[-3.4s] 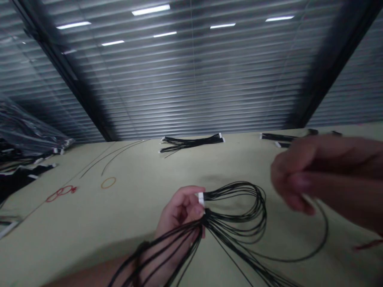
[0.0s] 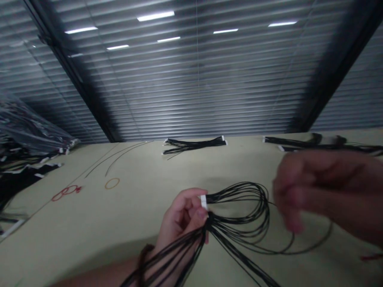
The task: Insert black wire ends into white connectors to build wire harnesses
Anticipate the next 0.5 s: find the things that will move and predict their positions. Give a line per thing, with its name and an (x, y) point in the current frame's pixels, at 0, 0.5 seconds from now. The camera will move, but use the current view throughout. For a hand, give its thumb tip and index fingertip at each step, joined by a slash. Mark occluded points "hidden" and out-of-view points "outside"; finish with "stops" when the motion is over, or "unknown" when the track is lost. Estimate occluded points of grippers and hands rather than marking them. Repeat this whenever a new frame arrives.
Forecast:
black wire bundle with white connector: (214, 219) (224, 234)
left hand: (209, 208)/(206, 197) (215, 229)/(219, 212)
right hand: (270, 188)/(276, 201) (241, 228)/(240, 241)

